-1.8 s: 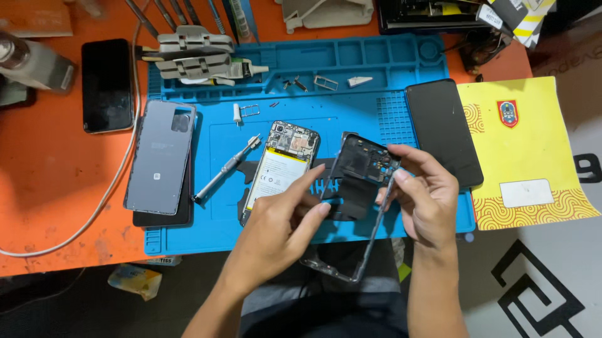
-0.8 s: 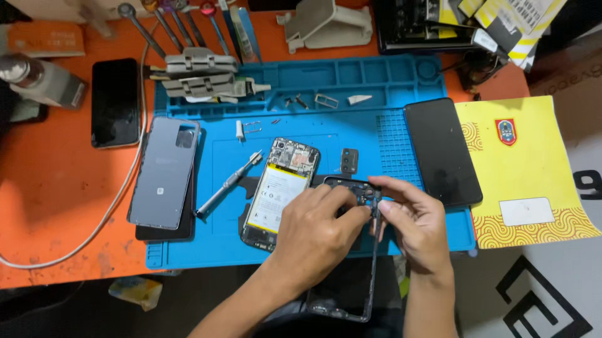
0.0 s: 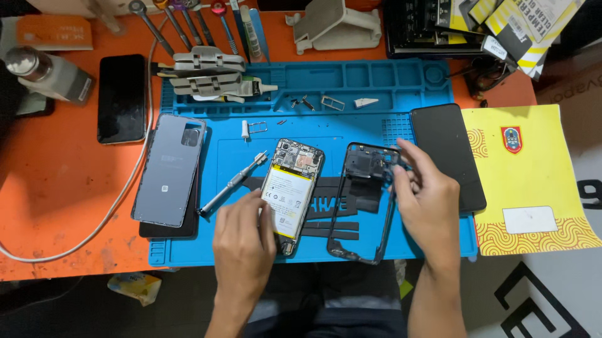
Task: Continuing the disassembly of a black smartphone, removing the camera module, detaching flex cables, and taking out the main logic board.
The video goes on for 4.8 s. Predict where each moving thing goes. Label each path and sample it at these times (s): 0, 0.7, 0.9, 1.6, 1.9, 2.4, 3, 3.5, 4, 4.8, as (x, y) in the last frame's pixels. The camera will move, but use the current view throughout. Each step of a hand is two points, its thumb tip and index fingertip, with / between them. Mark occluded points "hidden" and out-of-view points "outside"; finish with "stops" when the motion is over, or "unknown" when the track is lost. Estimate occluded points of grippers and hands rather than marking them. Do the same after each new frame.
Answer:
black phone midframe: (364, 202) (364, 184) stops
left hand: (271, 210)/(262, 202) (268, 180)/(266, 174) (269, 171)/(272, 164) (271, 171)/(272, 166) (273, 168)/(273, 161) (265, 183)/(267, 167) (265, 184)/(268, 169) (270, 189)/(272, 175) (269, 188)/(270, 173) (271, 186)/(270, 170)
right hand: (398, 170)/(399, 140) (310, 208)/(308, 184) (301, 207)/(297, 180) (290, 198)/(282, 172) stops

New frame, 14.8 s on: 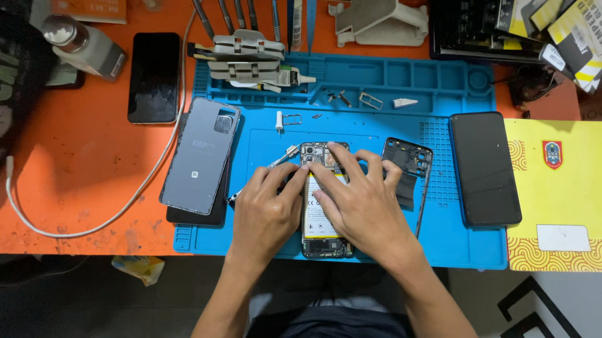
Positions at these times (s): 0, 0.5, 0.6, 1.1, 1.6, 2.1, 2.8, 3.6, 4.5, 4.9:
opened smartphone with exposed battery: (325, 200) (325, 200) (326, 201) (327, 201) (331, 199) (338, 223) (349, 253) (346, 254) stops
left hand: (301, 180)/(304, 166) (300, 181)/(304, 165) (302, 182)/(305, 166) (314, 184)/(299, 163) (316, 192)/(308, 164) (316, 219)/(297, 172) (323, 215)/(328, 217) (325, 215)/(306, 227) (323, 220)/(326, 227) (320, 216)/(312, 233)
right hand: (318, 193)/(312, 165) (316, 194)/(313, 164) (316, 195)/(313, 165) (322, 218)/(346, 180) (325, 222)/(349, 179) (372, 234)/(391, 179) (357, 252)/(375, 197) (356, 253)/(366, 207) (343, 254)/(332, 225) (341, 253)/(330, 223)

